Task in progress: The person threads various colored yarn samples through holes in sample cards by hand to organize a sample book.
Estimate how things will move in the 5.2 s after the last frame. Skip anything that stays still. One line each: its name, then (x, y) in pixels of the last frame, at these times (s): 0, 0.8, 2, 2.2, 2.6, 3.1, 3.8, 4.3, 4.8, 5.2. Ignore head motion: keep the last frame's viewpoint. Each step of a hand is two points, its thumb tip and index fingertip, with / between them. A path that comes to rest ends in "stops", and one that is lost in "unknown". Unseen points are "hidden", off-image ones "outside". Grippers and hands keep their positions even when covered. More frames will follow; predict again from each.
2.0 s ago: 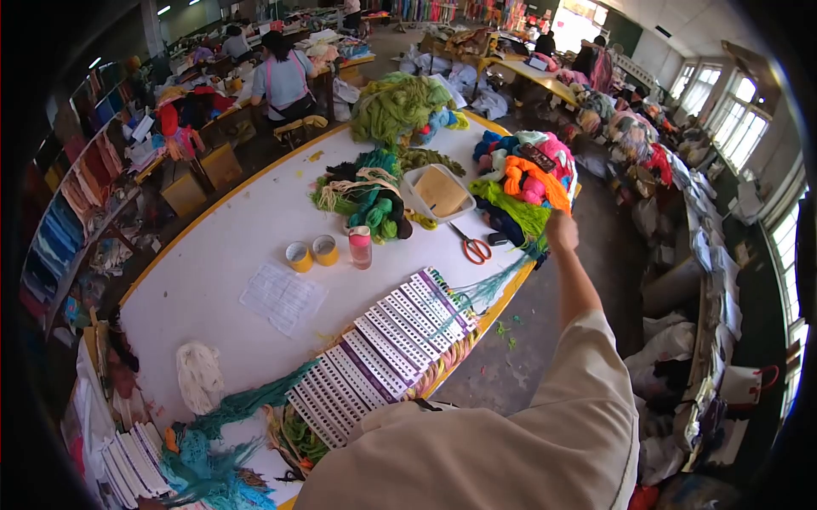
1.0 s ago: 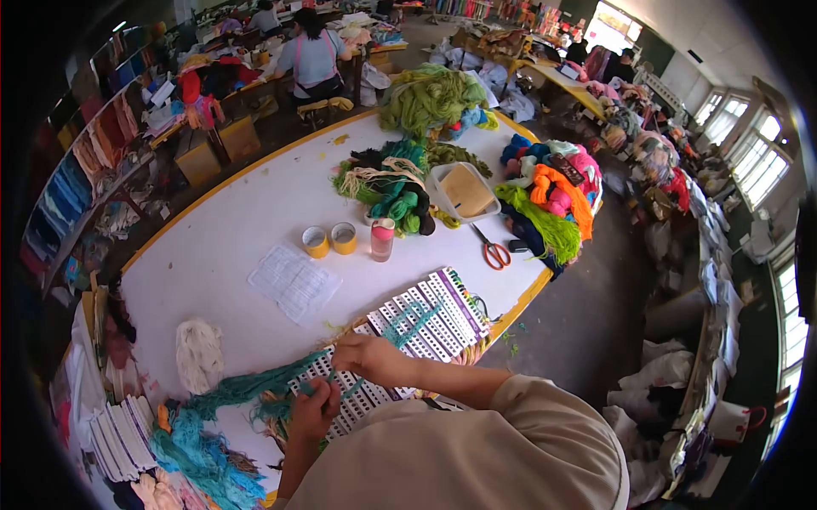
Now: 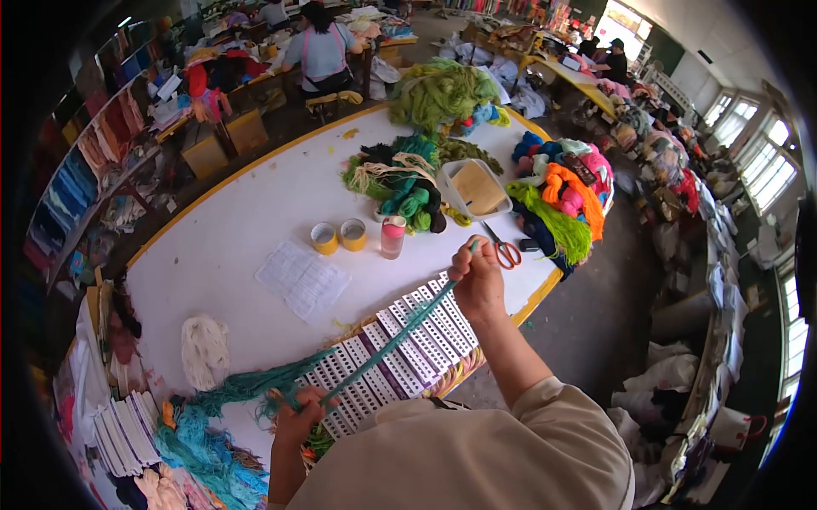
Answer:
bundle of teal yarn strands: (398, 338) (382, 327) (423, 312) (408, 313) (390, 322) (390, 318) (344, 337) (322, 342) (275, 341) (285, 375)
left hand: (316, 401)/(323, 413) (196, 406)/(203, 408) (284, 369)/(288, 369) (301, 346)/(305, 345) (339, 339)/(340, 346) (342, 336)/(346, 337) (335, 334)/(343, 330) (283, 349)/(287, 356) (275, 358)/(271, 347) (257, 358)/(271, 351)
right hand: (479, 240)/(472, 246) (526, 214)/(524, 220) (375, 317)/(376, 320) (366, 318)/(368, 318) (346, 331)/(348, 328) (346, 332)/(349, 330) (349, 333)/(352, 334) (350, 330)/(352, 335) (337, 345)/(330, 335) (312, 392)/(311, 390)

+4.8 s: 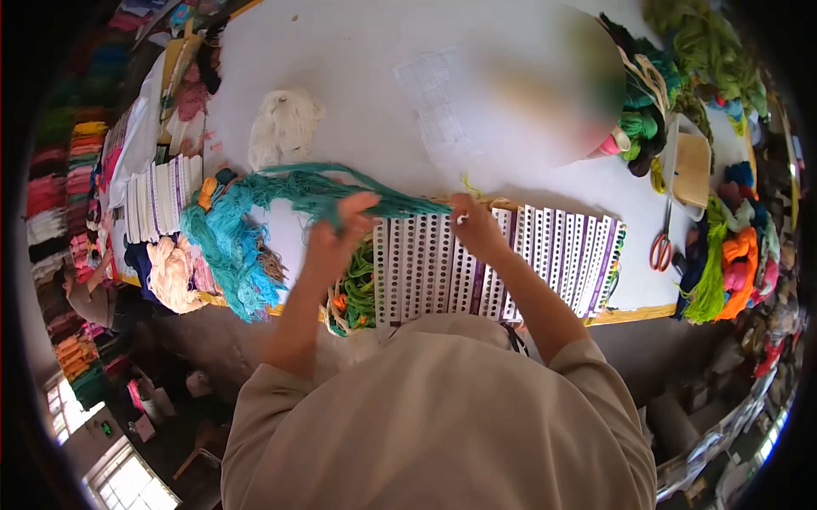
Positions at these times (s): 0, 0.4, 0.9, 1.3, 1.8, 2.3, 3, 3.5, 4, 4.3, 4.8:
bundle of teal yarn strands: (377, 194) (365, 289) (374, 378) (382, 385) (384, 386) (383, 368) (387, 382) (388, 382) (386, 372) stops
left hand: (363, 222)/(367, 198) (331, 262)/(363, 255) (357, 379)/(394, 357) (384, 400)/(411, 376) (374, 391)/(410, 371) (380, 363)/(396, 344) (365, 385)/(405, 364) (362, 368)/(397, 357) (375, 366)/(395, 355) (370, 365)/(391, 357) (364, 362)/(395, 360)
right hand: (454, 225)/(453, 206) (391, 319)/(391, 312) (397, 378)/(398, 370) (404, 385)/(401, 378) (397, 389)/(396, 380) (407, 380)/(404, 376) (397, 381)/(395, 372) (405, 386)/(402, 375) (400, 378)/(396, 367) (407, 382)/(403, 374) (399, 369)/(396, 360)

